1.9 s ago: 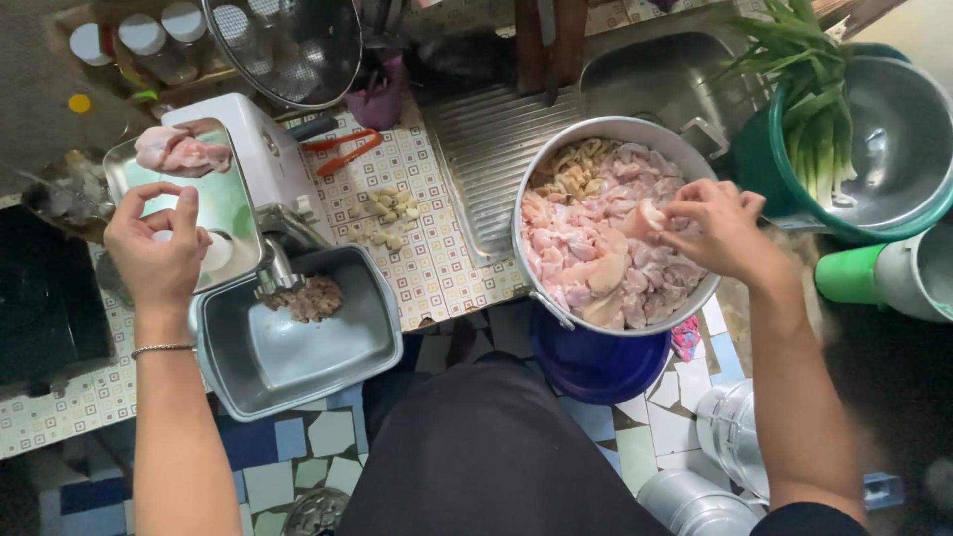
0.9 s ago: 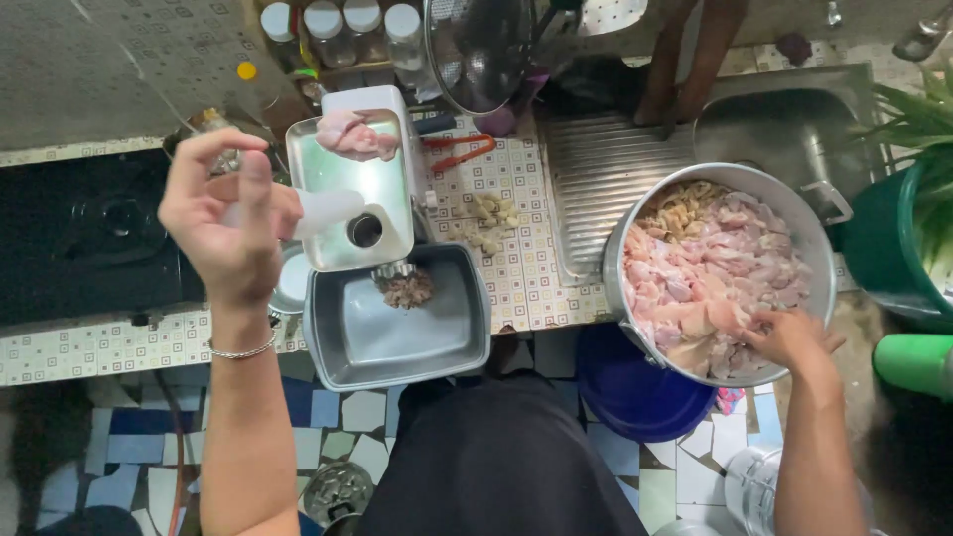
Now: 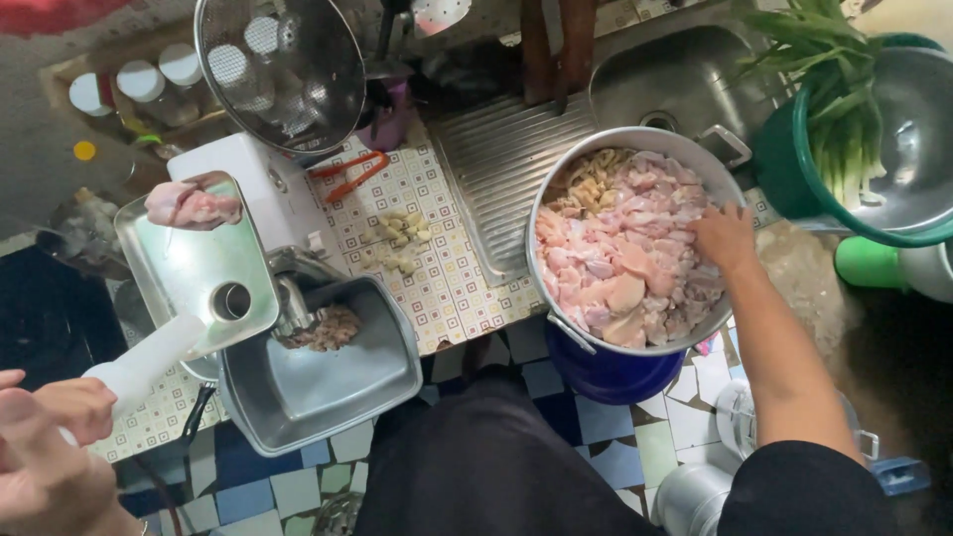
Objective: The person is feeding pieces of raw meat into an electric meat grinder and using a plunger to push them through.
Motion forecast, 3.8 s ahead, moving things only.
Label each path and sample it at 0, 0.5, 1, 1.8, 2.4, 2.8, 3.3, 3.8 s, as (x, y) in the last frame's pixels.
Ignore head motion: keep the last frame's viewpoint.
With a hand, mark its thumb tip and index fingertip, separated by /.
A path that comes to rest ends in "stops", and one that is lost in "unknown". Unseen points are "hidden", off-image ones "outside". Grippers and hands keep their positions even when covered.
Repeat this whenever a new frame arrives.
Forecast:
white plastic plunger: (131, 375) (129, 358) outside outside outside outside outside (47, 357)
pink raw chicken chunk: (191, 205) (191, 205) (191, 205) (191, 205) (191, 205) (166, 255) hidden hidden
long pink raw chicken piece: hidden (709, 232) (723, 220) (461, 293) (401, 301) (386, 324) (397, 353) (388, 358)
left hand: (4, 389)/(82, 440) (81, 427)/(77, 408) outside outside outside outside/(32, 340) outside/(49, 336) (22, 332)/(100, 351)
right hand: (699, 232)/(686, 232) (713, 246)/(701, 239) (740, 218)/(739, 222) (454, 294)/(445, 297) (375, 304)/(375, 306) (335, 334)/(342, 329) (358, 375)/(356, 369) (348, 388)/(344, 380)

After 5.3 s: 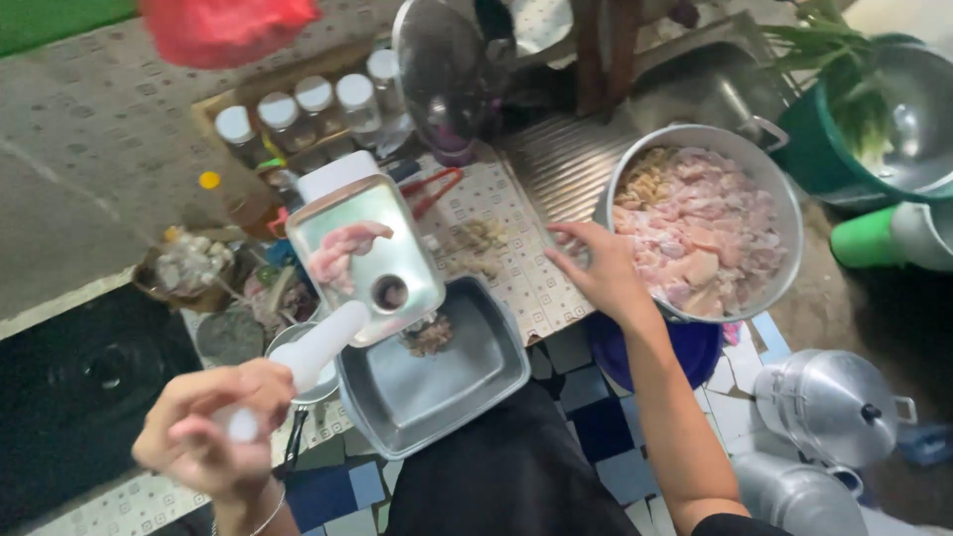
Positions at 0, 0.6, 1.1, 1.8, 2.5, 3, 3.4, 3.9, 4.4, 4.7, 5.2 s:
white plastic plunger: (302, 362) (359, 361) (407, 333) (321, 383) (352, 369) (362, 394) (414, 375) (336, 420) (273, 502) (278, 487) (311, 429)
pale strip of chicken skin: hidden hidden hidden hidden hidden (735, 263) (743, 252) (618, 212) (381, 273) (389, 301) (389, 301)
left hand: (188, 423)/(254, 384) (324, 415)/(293, 434) (378, 381)/(359, 376) (297, 433)/(261, 423) (333, 430)/(304, 413) (316, 451)/(304, 446) (354, 483)/(363, 464) outside/(291, 487) outside outside outside/(290, 517)
right hand: (546, 254)/(548, 230) (690, 271)/(722, 274) (710, 272)/(712, 274) (711, 265)/(729, 252) (727, 295)/(709, 284) (735, 283)/(724, 283) (752, 253)/(753, 242) (619, 213)/(626, 191) (387, 276)/(387, 264) (397, 246)/(388, 231) (505, 246)/(502, 233)

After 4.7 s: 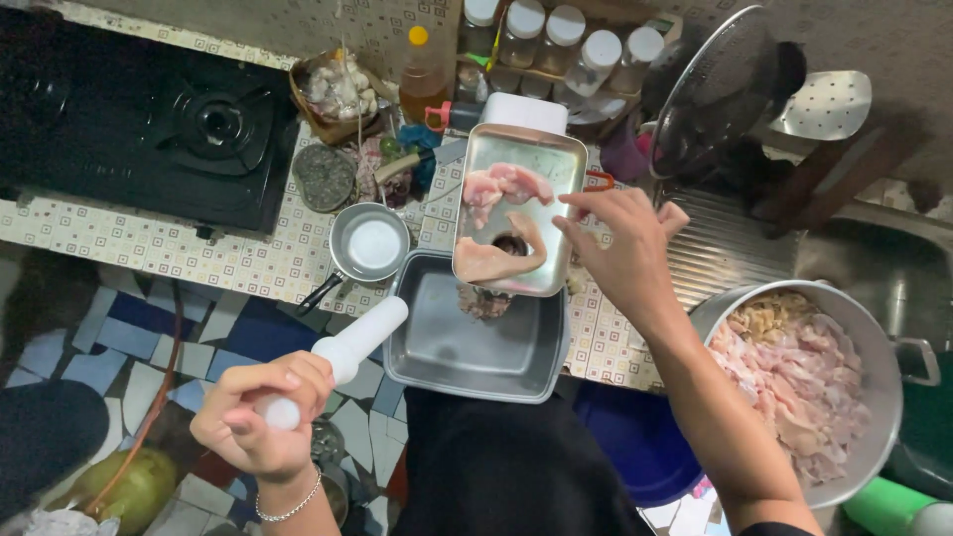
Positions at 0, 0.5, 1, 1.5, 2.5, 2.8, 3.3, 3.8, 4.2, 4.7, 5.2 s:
white plastic plunger: (343, 354) (418, 336) (553, 266) (607, 247) (499, 294) (542, 270) (554, 259) (477, 264) (419, 297) (410, 311) (444, 304)
long pink raw chicken piece: (502, 186) (502, 186) (502, 186) (502, 186) (502, 186) (502, 186) (502, 186) (502, 186) (498, 183) (505, 194) (479, 185)
pale strip of chicken skin: (503, 258) (503, 258) (531, 256) (538, 259) (503, 250) hidden hidden hidden hidden hidden hidden
peeled garlic clove: hidden hidden (609, 265) (655, 277) (526, 256) hidden hidden hidden hidden hidden hidden
left hand: (238, 409)/(294, 382) (299, 439)/(351, 395) (532, 243)/(532, 260) (624, 197)/(611, 237) (472, 233)/(496, 260) (522, 218)/(537, 248) (580, 202)/(567, 241) (391, 238)/(461, 250) (300, 298)/(397, 291) (288, 314)/(394, 303) (367, 284)/(439, 289)
right hand: (559, 221)/(561, 202) (606, 277)/(612, 264) (605, 273)/(606, 268) (650, 282)/(649, 275) (572, 268)/(565, 241) (646, 297)/(647, 264) (640, 314)/(668, 325) (556, 230)/(572, 206) (520, 192)/(531, 195) (550, 209)/(551, 197) (500, 188)/(507, 188)

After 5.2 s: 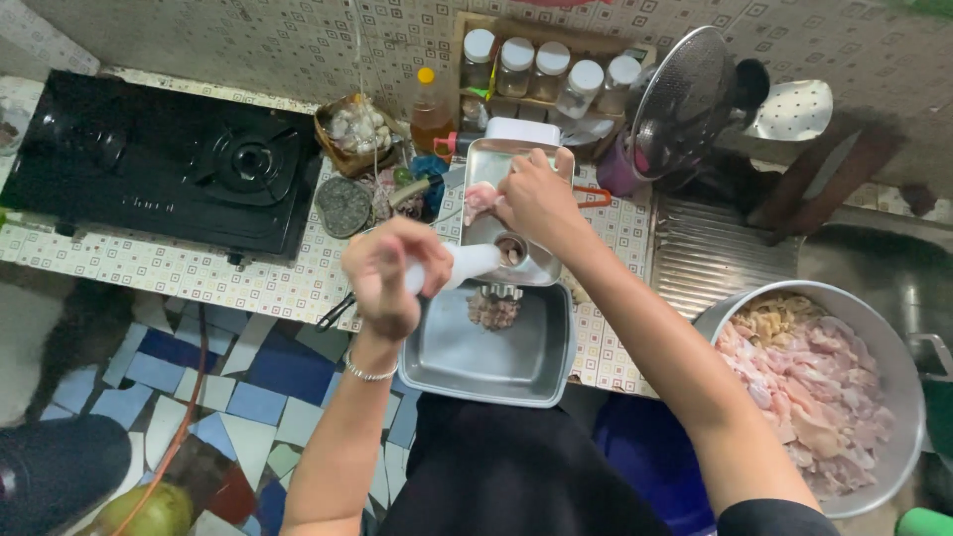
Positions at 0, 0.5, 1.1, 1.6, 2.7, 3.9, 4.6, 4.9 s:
white plastic plunger: (453, 266) (524, 234) (512, 233) (509, 246) (528, 242) (554, 253) (559, 247) (563, 244)
long pink raw chicken piece: (484, 199) (528, 181) (498, 178) (513, 185) (657, 191) (503, 166) stops
yellowish-tan food slice: hidden hidden hidden hidden hidden hidden (809, 335) (869, 320)
left hand: (388, 243)/(448, 260) (574, 210)/(563, 229) (570, 199)/(565, 222) (571, 223)/(552, 235) (563, 204)/(551, 232) (560, 213)/(535, 240) (568, 215)/(545, 238) (542, 186)/(540, 219)
right hand: (503, 201)/(510, 200) (541, 191)/(544, 186) (523, 175)/(525, 176) (525, 181)/(538, 173) (662, 188)/(677, 174) (777, 328)/(780, 317) (820, 340)/(814, 338) (881, 330)/(882, 325)

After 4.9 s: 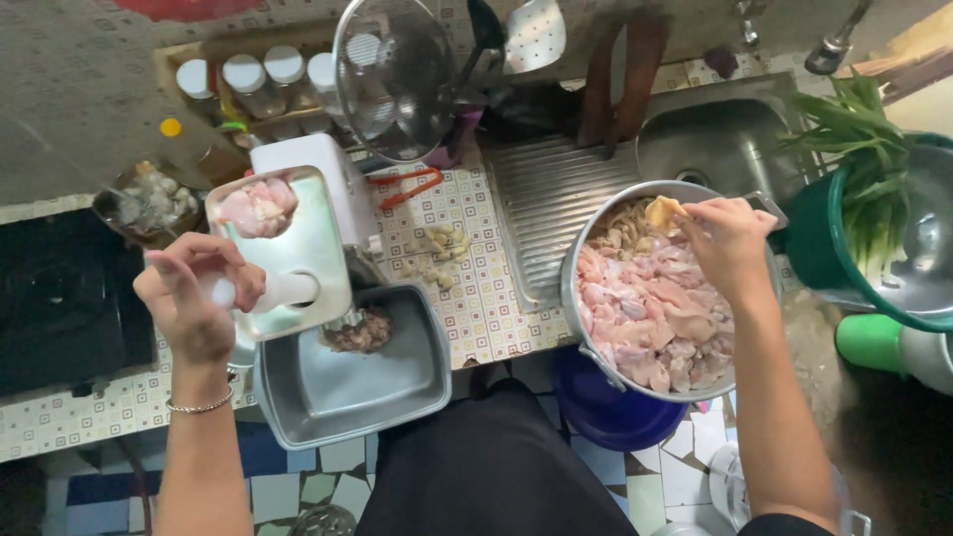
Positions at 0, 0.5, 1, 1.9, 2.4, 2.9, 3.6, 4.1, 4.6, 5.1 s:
white plastic plunger: (265, 290) outside (183, 312) (214, 298) (233, 293) (245, 288) (183, 318) (255, 295) (205, 284) (225, 274)
long pink raw chicken piece: (256, 205) (256, 205) (256, 205) (256, 205) (256, 205) (256, 205) (269, 206) (353, 195) (517, 317) (513, 317)
yellowish-tan food slice: (663, 214) (271, 271) hidden hidden hidden hidden hidden hidden hidden hidden
left hand: (163, 257)/(243, 269) outside/(45, 402) (185, 265)/(238, 286) (206, 232)/(242, 260) (249, 236)/(267, 257) (267, 238)/(282, 261) (142, 263)/(207, 290) (262, 250)/(271, 250) (209, 236)/(241, 239) (229, 227)/(265, 231)
right hand: (674, 220)/(675, 214) (311, 266)/(298, 260) (342, 258)/(325, 244) (443, 258)/(435, 243) (430, 283)/(425, 269) (302, 226)/(286, 212) (286, 212)/(291, 202) (350, 223)/(366, 219) (522, 332)/(526, 324) (522, 335)/(526, 322)

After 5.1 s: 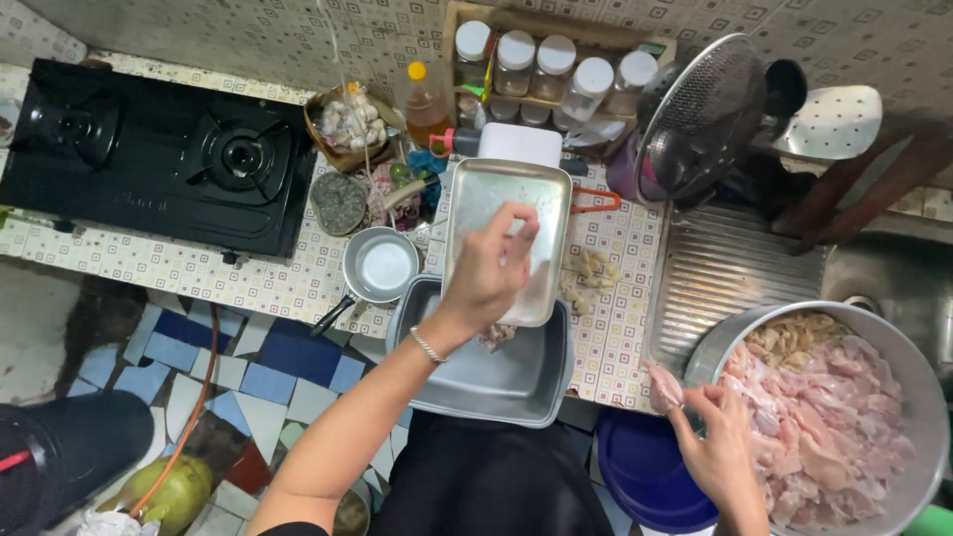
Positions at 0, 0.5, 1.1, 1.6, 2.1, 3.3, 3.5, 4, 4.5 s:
white plastic plunger: (497, 271) (503, 279) (496, 284) (483, 274) (483, 263) (341, 272) (330, 287) (425, 277) (513, 282)
long pink raw chicken piece: (663, 387) (655, 386) (653, 393) (642, 388) (644, 388) (641, 314) (558, 262) hidden hidden
left hand: (534, 237)/(540, 242) (552, 260)/(548, 259) (533, 255)/(542, 258) (517, 257)/(529, 259) (503, 234)/(515, 245) (250, 275)/(317, 266) (240, 295)/(308, 283) (394, 263)/(436, 262) (528, 246)/(524, 247)
right hand: (671, 412)/(675, 399) (664, 410)/(666, 396) (662, 414)/(664, 400) (653, 412)/(655, 399) (655, 412)/(657, 399) (646, 333)/(645, 324) (563, 294)/(568, 281) (652, 339)/(652, 319) (844, 447)/(851, 438)

